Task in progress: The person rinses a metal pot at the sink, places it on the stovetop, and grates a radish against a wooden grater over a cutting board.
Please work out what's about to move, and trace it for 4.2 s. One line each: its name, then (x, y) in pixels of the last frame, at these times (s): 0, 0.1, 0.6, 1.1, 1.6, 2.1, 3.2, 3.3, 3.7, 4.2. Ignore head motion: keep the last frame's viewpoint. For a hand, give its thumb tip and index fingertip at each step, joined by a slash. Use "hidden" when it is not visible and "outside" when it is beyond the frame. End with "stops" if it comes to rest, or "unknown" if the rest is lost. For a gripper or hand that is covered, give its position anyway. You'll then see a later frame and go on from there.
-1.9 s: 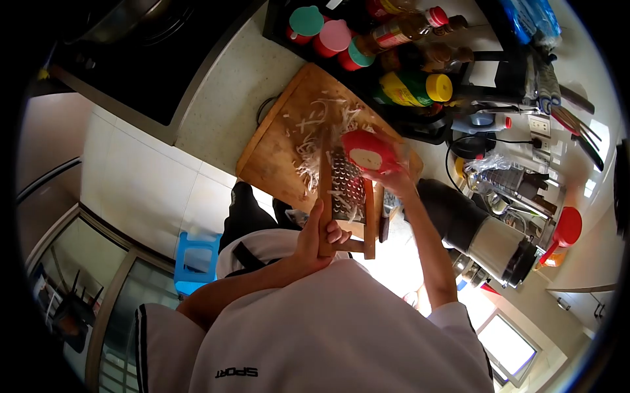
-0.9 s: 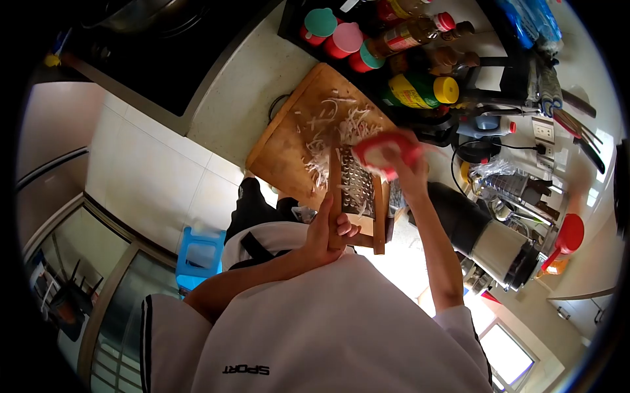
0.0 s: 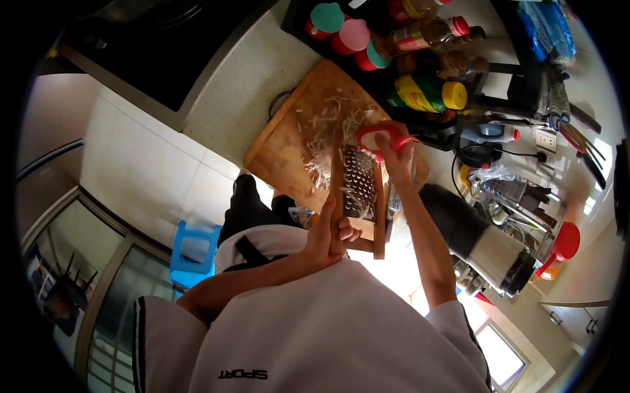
wooden-framed metal grater: (358, 191) (357, 190) (358, 189) (359, 190) (360, 190) (360, 190) (376, 227) (368, 224) (353, 220) (318, 206)
red radish: (382, 140) (388, 149) (391, 144) (382, 137) (380, 132) (377, 130) (421, 171) (426, 187) (375, 194) (360, 215)
left hand: (328, 196)/(335, 228) (329, 195)/(334, 227) (329, 194)/(335, 226) (328, 195)/(335, 228) (328, 194)/(333, 227) (327, 193)/(332, 225) (337, 217)/(327, 262) (326, 213)/(315, 261) (309, 217)/(299, 273) (270, 196)/(237, 244)
right hand: (378, 144)/(386, 133) (389, 152)/(396, 141) (392, 144)/(395, 137) (382, 137)/(389, 125) (381, 128)/(386, 122) (378, 128)/(383, 119) (441, 172)/(435, 161) (443, 193)/(437, 181) (384, 195)/(383, 188) (371, 219)/(371, 206)

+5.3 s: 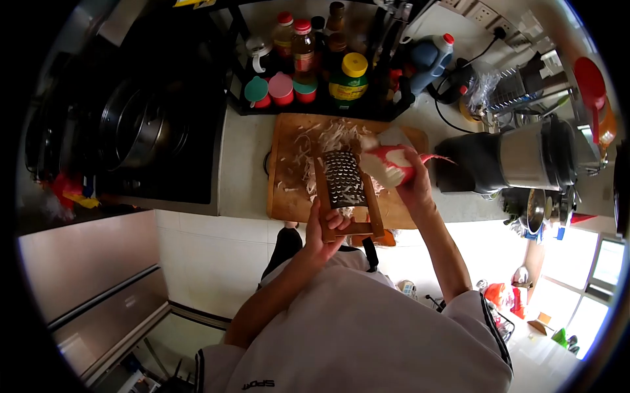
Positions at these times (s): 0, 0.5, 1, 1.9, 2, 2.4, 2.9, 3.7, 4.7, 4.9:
wooden-framed metal grater: (345, 188) (335, 181) (328, 178) (329, 182) (330, 181) (329, 179) (335, 185) (332, 188) (324, 178) (321, 177)
red radish: (389, 164) (335, 138) (334, 165) (340, 164) (347, 166) (348, 148) (334, 142) (339, 153) (323, 135) (327, 149)
left hand: (315, 197)/(326, 220) (309, 192)/(321, 214) (310, 191)/(321, 211) (311, 193)/(322, 210) (309, 193)/(321, 209) (310, 193)/(321, 210) (314, 193)/(324, 206) stops
right hand: (411, 152)/(401, 146) (330, 136)/(333, 126) (334, 162)/(329, 151) (342, 155)/(342, 145) (348, 160)/(350, 149) (341, 135)/(345, 129) (322, 135)/(326, 130) (329, 146)/(332, 139) (311, 134)/(312, 129) (321, 146)/(321, 141)

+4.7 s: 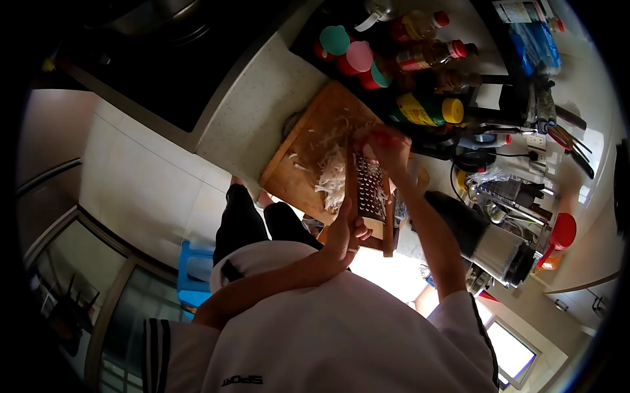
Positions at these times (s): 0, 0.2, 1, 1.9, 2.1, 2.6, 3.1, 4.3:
wooden-framed metal grater: (370, 193) (369, 191) (367, 196) (368, 201) (365, 199) (375, 210) (374, 220) (367, 216)
red radish: (381, 143) (393, 170) (381, 157) (397, 163) (389, 209) (384, 164) (394, 156) (381, 124)
left hand: (347, 198)/(355, 214) (347, 196)/(354, 215) (344, 200)/(352, 224) (345, 207)/(352, 230) (343, 206)/(353, 221) (346, 199)/(352, 225) (346, 218)/(352, 244) (337, 226)/(338, 261)
right hand: (371, 134)/(374, 129) (388, 162)/(390, 157) (375, 149)/(377, 143) (391, 156)/(391, 150) (383, 208)/(381, 205) (373, 162)/(376, 153) (392, 145)/(392, 141) (372, 118)/(373, 112)

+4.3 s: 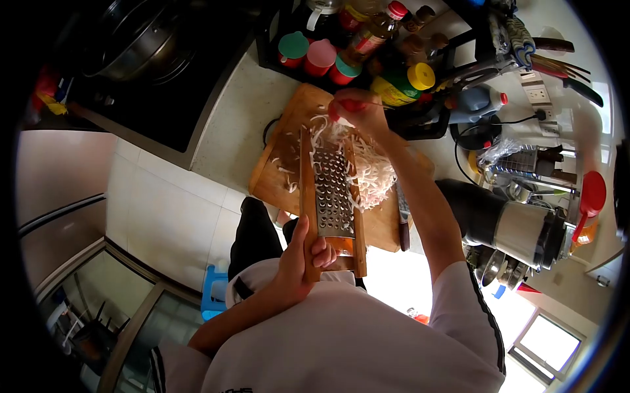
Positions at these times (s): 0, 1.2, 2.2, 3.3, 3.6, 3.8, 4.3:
wooden-framed metal grater: (333, 200) (340, 190) (339, 188) (335, 183) (338, 184) (335, 182) (334, 180)
red radish: (348, 110) (394, 164) (366, 172) (367, 174) (350, 140) (364, 183) (354, 181)
left hand: (301, 214)/(307, 252) (312, 199)/(321, 231) (319, 197)/(332, 220) (317, 197)/(329, 211) (315, 195)/(328, 223) (314, 195)/(330, 214) (315, 194)/(328, 210)
right hand: (337, 106)/(338, 100) (406, 147)/(403, 144) (360, 160)/(359, 156) (357, 160)/(361, 155) (340, 129)/(343, 127) (353, 165)/(356, 158) (341, 171)/(339, 166)

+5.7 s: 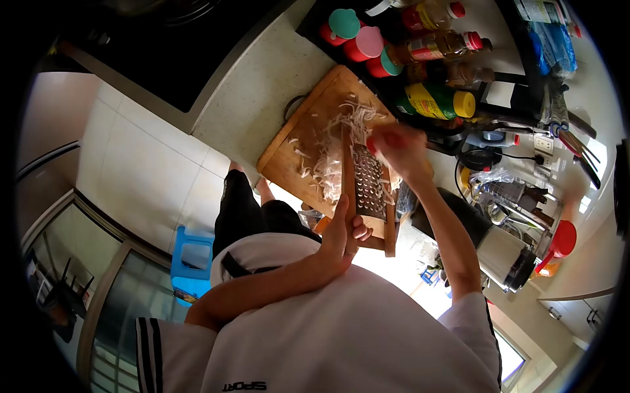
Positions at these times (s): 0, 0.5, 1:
wooden-framed metal grater: (369, 189) (371, 196) (385, 224)
red radish: (387, 144) (372, 141) (426, 177)
left hand: (342, 193)/(353, 222) (343, 194)/(350, 225) (350, 210)/(333, 254)
right hand: (377, 135)/(379, 132) (366, 138)/(367, 133) (453, 166)/(441, 160)

